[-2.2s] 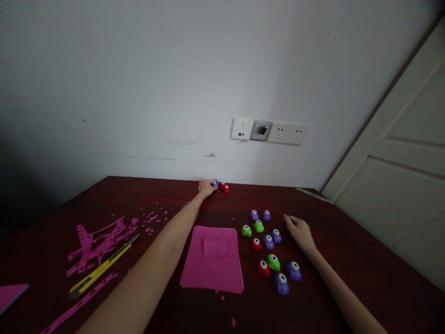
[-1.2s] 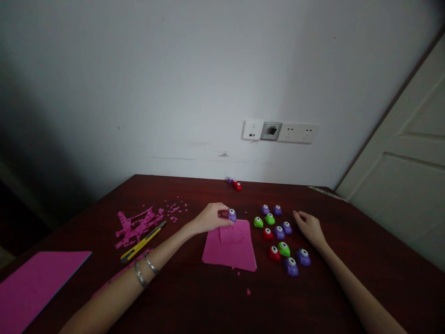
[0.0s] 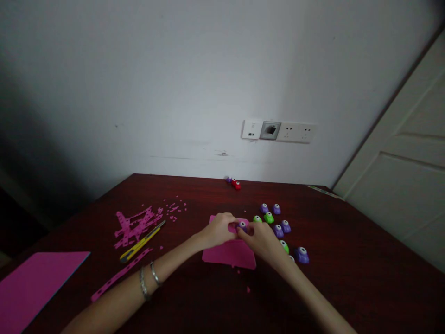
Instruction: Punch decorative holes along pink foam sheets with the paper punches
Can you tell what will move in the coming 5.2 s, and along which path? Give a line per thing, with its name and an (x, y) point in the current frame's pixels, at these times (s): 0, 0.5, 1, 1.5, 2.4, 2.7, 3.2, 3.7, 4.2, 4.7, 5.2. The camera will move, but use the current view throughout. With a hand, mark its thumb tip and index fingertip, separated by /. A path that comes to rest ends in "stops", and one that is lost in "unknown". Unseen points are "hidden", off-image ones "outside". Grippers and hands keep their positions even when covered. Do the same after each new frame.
small purple paper punch: (242, 226) (249, 236) (244, 240) (242, 240) (244, 239) (244, 239) (241, 241) (237, 246) (237, 250) stops
small perforated pink foam piece: (232, 237) (232, 234) (232, 234) (234, 227) (240, 226) (239, 226) (243, 232) (241, 239) (239, 243) stops
left hand: (242, 235)/(243, 231) (224, 230)/(220, 224) (224, 234)/(221, 229) (229, 227)/(227, 222) (235, 226)/(231, 222) (235, 226)/(232, 222) (237, 232)/(235, 227) (236, 239)/(237, 236) (233, 241)/(238, 236) (229, 239)/(236, 239) (229, 241)/(235, 239)
right hand: (241, 228)/(248, 242) (248, 236)/(254, 249) (244, 242)/(249, 253) (242, 242)/(245, 253) (243, 241)/(247, 250) (242, 240)/(247, 250) (240, 243)/(244, 250) (237, 249)/(241, 254) (238, 261)/(246, 257) (243, 259)/(245, 255) (243, 258)/(243, 256)

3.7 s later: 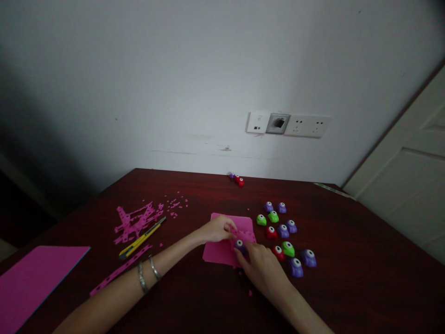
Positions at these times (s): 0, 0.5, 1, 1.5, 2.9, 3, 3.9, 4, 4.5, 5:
left hand: (238, 239)/(239, 236) (235, 241)/(240, 235) (231, 239)/(239, 238) (231, 240)/(237, 239) (232, 242)/(232, 237) (232, 242)/(232, 237) (231, 235)/(237, 232) (229, 235)/(238, 235) (230, 243)/(235, 238) (233, 243)/(236, 237)
right hand: (239, 249)/(243, 254) (240, 262)/(248, 257) (245, 260)/(247, 256) (245, 258)/(245, 256) (244, 259)/(243, 255) (244, 259)/(243, 255) (244, 258)/(241, 244) (245, 261)/(239, 245) (244, 260)/(241, 254) (244, 259)/(239, 250)

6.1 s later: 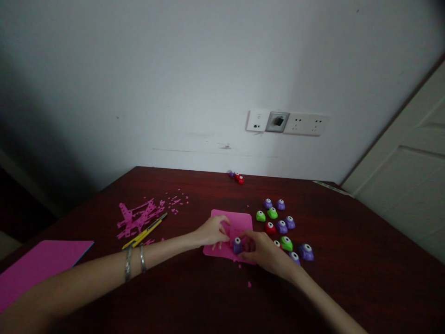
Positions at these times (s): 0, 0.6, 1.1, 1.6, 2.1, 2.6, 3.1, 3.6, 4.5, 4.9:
small purple paper punch: (237, 246) (237, 246) (238, 246) (238, 246) (238, 247) (238, 248) (238, 248) (238, 245) (277, 219) (294, 211)
left hand: (228, 240)/(231, 228) (229, 244)/(235, 227) (231, 246)/(237, 228) (235, 220)/(227, 225) (247, 236)/(233, 248) (249, 245)/(231, 249) (246, 244)/(231, 245) (236, 239)/(235, 236) stops
right hand: (243, 255)/(239, 246) (242, 252)/(240, 249) (242, 253)/(240, 249) (241, 238)/(248, 244) (235, 237)/(252, 252) (233, 241)/(252, 253) (232, 241)/(249, 253) (233, 248)/(247, 256) (272, 220)/(280, 234) (289, 211)/(298, 221)

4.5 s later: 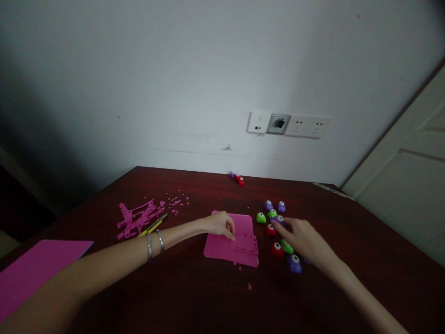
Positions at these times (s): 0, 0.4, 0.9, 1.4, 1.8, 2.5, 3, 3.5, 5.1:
small purple paper punch: (277, 221) (295, 213) (292, 215) stops
red paper punch: (241, 182) (241, 182) (241, 182) (241, 182) (241, 182) (241, 180) (240, 182) (243, 213) (250, 238)
left hand: (236, 241)/(235, 238) (236, 242)/(235, 238) (236, 242)/(234, 238) (241, 219)/(236, 219) (239, 185)/(236, 180) (244, 183)/(239, 182) (241, 187)/(236, 187) (243, 217)/(242, 215) (231, 235)/(234, 239)
right hand: (273, 222)/(281, 236) (289, 213)/(298, 223) (286, 213)/(299, 225) (312, 211)/(318, 227) (312, 214)/(317, 228) (309, 215)/(317, 229) (306, 216)/(314, 229) (293, 211)/(288, 220) (252, 244)/(245, 238)

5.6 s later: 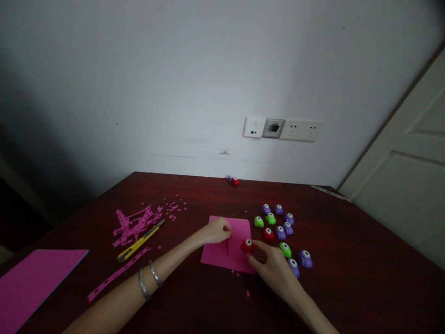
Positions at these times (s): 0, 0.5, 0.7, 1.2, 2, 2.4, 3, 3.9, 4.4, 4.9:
red paper punch: (247, 247) (247, 247) (247, 247) (251, 241) (249, 243) (249, 243) (248, 244) (242, 252) stops
small perforated pink foam piece: (240, 248) (240, 249) (240, 249) (238, 231) (245, 227) (246, 228) (247, 231) (246, 243) stops
right hand: (250, 255)/(242, 249) (249, 255)/(242, 247) (249, 255)/(243, 248) (249, 248)/(249, 242) (249, 250)/(251, 247) (247, 249)/(250, 247) (248, 250)/(250, 248) (244, 258)/(246, 257) (242, 259)/(246, 259) (241, 261)/(245, 257)

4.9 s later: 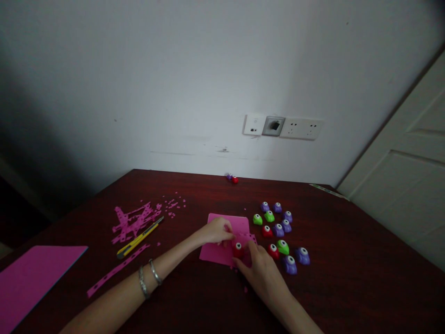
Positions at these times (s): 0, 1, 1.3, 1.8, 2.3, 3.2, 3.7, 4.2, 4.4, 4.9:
left hand: (234, 237)/(232, 242) (226, 225)/(219, 232) (236, 226)/(225, 236) (248, 246)/(232, 255) (247, 249)/(232, 259) (246, 246)/(232, 256) (243, 247)/(229, 248) (236, 232)/(233, 236) (235, 235)/(234, 236) (235, 232)/(237, 232)
right hand: (240, 258)/(244, 254) (240, 249)/(249, 254) (241, 239)/(255, 257) (239, 244)/(253, 257) (236, 244)/(249, 259) (241, 248)/(247, 258) (237, 244)/(243, 259) (238, 242)/(245, 251) (234, 246)/(245, 252) (237, 249)/(242, 250)

